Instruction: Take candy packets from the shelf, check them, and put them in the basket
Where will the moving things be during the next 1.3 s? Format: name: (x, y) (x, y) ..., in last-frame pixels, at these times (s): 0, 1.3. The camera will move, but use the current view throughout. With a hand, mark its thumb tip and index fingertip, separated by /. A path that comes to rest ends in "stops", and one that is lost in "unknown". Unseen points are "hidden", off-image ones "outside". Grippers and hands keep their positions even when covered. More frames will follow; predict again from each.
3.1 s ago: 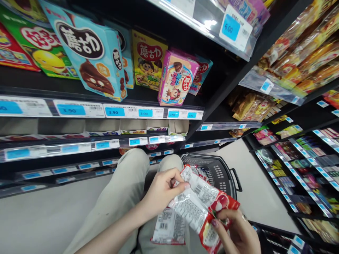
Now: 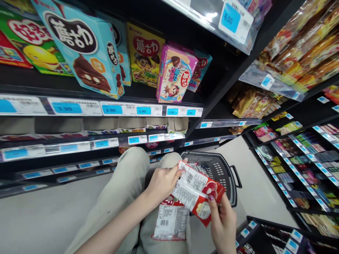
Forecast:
left hand: (181, 171)/(182, 167) (178, 203)/(175, 213)

